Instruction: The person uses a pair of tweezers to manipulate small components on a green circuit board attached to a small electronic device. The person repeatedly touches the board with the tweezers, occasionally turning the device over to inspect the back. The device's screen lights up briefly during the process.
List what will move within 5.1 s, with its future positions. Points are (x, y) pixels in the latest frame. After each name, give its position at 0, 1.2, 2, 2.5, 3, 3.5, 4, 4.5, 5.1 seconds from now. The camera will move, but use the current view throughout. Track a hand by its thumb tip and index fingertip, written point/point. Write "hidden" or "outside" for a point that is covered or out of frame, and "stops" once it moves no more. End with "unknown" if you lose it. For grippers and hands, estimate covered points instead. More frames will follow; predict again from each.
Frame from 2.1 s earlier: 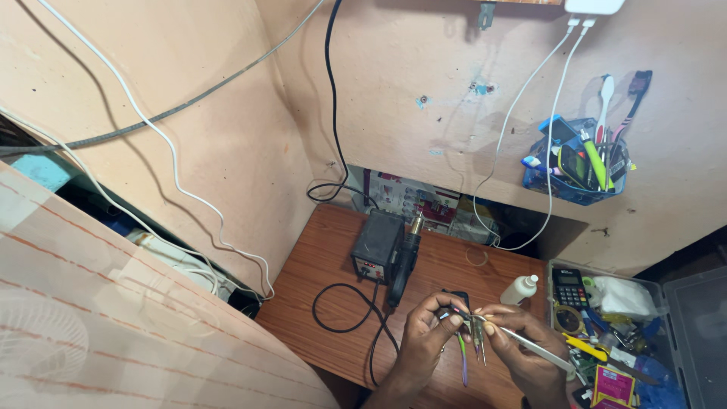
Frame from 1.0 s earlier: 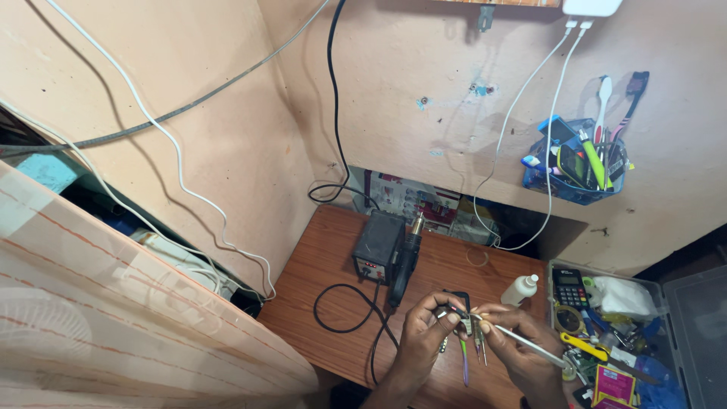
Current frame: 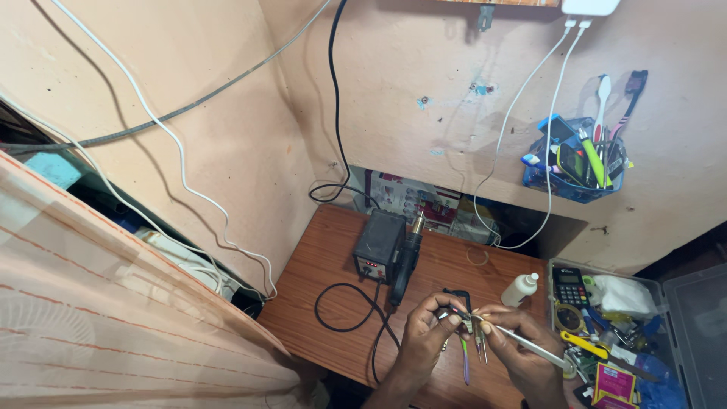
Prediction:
metal tweezers: (519, 340) (515, 343) (515, 340) (489, 339) (493, 347) (503, 349) (510, 357) (504, 353) (510, 340)
green phone circuit board with screen: (457, 319) (458, 321) (460, 320) (446, 321) (444, 328) (439, 327) (460, 335) (460, 333) (461, 323)
left hand: (458, 316)/(463, 310) (457, 318)/(460, 311) (460, 315)/(464, 309) (454, 304)/(456, 299) (452, 333)/(436, 313) (443, 334)/(429, 317) (452, 319)/(472, 319) (454, 312)/(477, 318) (451, 303)/(474, 309)
right hand: (488, 333)/(486, 325) (484, 331)/(483, 325) (486, 329)/(486, 321) (488, 315)/(478, 303) (476, 335)/(474, 333) (486, 334)/(484, 330) (484, 346)/(486, 329) (482, 347)/(476, 328) (482, 340)/(475, 317)

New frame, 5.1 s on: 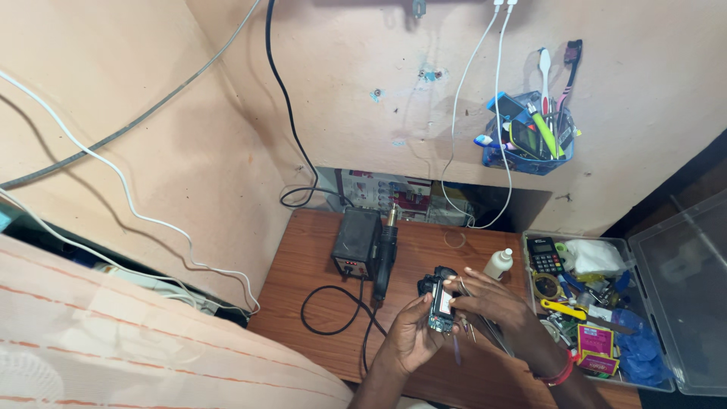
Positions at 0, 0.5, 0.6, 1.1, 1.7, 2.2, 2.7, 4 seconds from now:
green phone circuit board with screen: (440, 309) (442, 308) (442, 308) (441, 309) (442, 309) (443, 306) (446, 305) (452, 301)
left hand: (428, 291)/(451, 293) (431, 291)/(449, 295) (432, 291)/(449, 295) (429, 292)/(450, 295) (430, 290)/(450, 293) (437, 296)/(452, 287) (442, 303)/(453, 291) (465, 303)/(445, 282)
right hand: (461, 323)/(450, 302) (460, 327)/(455, 302) (460, 327)/(455, 303) (456, 330)/(456, 307) (457, 329)/(456, 310) (459, 320)/(457, 301) (454, 318)/(452, 286) (453, 315)/(460, 290)

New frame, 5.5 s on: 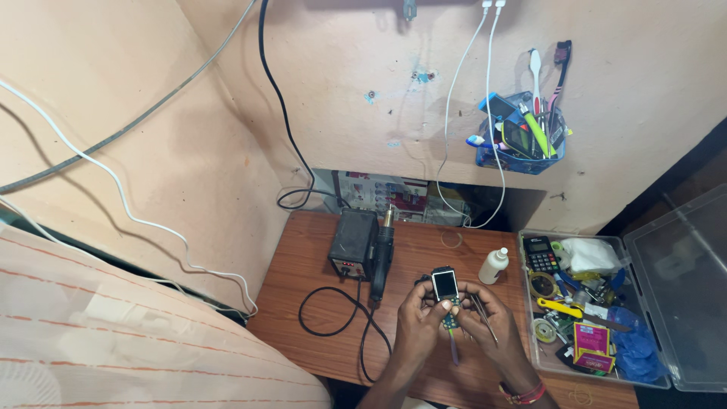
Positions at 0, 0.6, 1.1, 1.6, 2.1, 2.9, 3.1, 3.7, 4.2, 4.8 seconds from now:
left hand: (450, 302)/(446, 286) (438, 294)/(434, 280) stops
right hand: (457, 310)/(457, 287) (473, 309)/(470, 289) (466, 320)/(468, 306) stops

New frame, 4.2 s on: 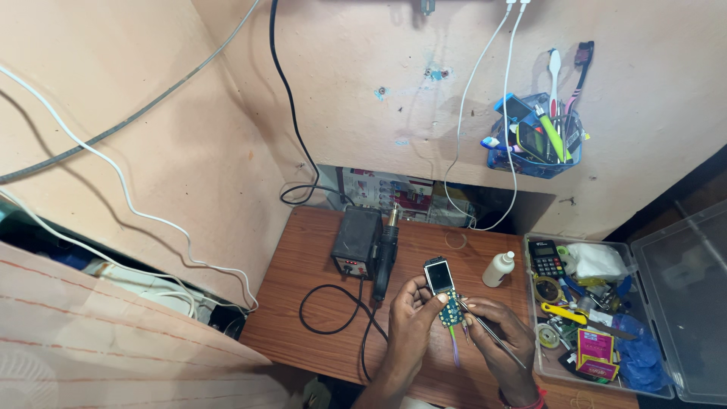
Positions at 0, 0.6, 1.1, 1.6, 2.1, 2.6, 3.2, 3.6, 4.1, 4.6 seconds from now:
metal tweezers: (490, 333) (490, 335) (492, 337) (524, 325) (529, 332) (536, 333) (533, 332) stops
green phone circuit board with screen: (444, 293) (444, 293) (445, 294) (448, 293) (463, 295) (470, 296) stops
left hand: (443, 295)/(442, 284) (443, 296)/(441, 285) (443, 296)/(442, 284) (449, 297)/(445, 280) (462, 298)/(460, 283) (470, 300)/(469, 287) stops
right hand: (469, 322)/(470, 306) (467, 323)/(471, 307) (468, 323)/(471, 308) (505, 313)/(502, 300) (512, 317)/(506, 307) (519, 317)/(512, 308) (517, 317)/(509, 310) stops

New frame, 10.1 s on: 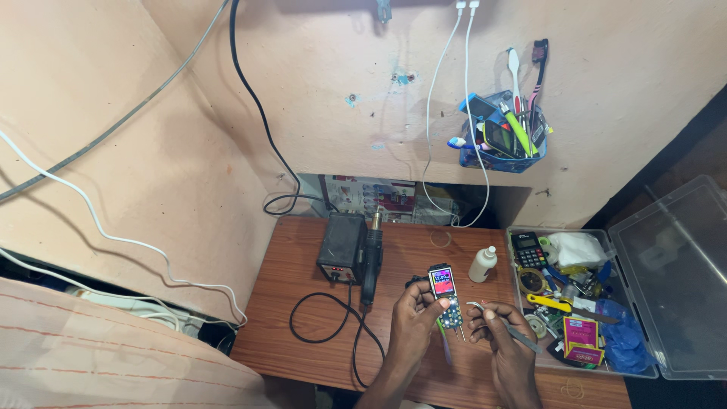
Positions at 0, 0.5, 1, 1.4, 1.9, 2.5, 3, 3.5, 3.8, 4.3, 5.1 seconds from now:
metal tweezers: (507, 325) (507, 325) (506, 326) (506, 326) (513, 326) (514, 330) (512, 329) (501, 329) (496, 333) (486, 346) (481, 347)
right hand: (491, 313)/(485, 306) (491, 313)/(485, 306) (491, 314)/(484, 305) (490, 314)/(483, 307) (500, 311)/(487, 298) (506, 310)/(488, 297) (504, 311)/(484, 300) (513, 321)/(479, 293) (477, 323)/(476, 303) (464, 337)/(468, 321) (459, 338)/(458, 325)

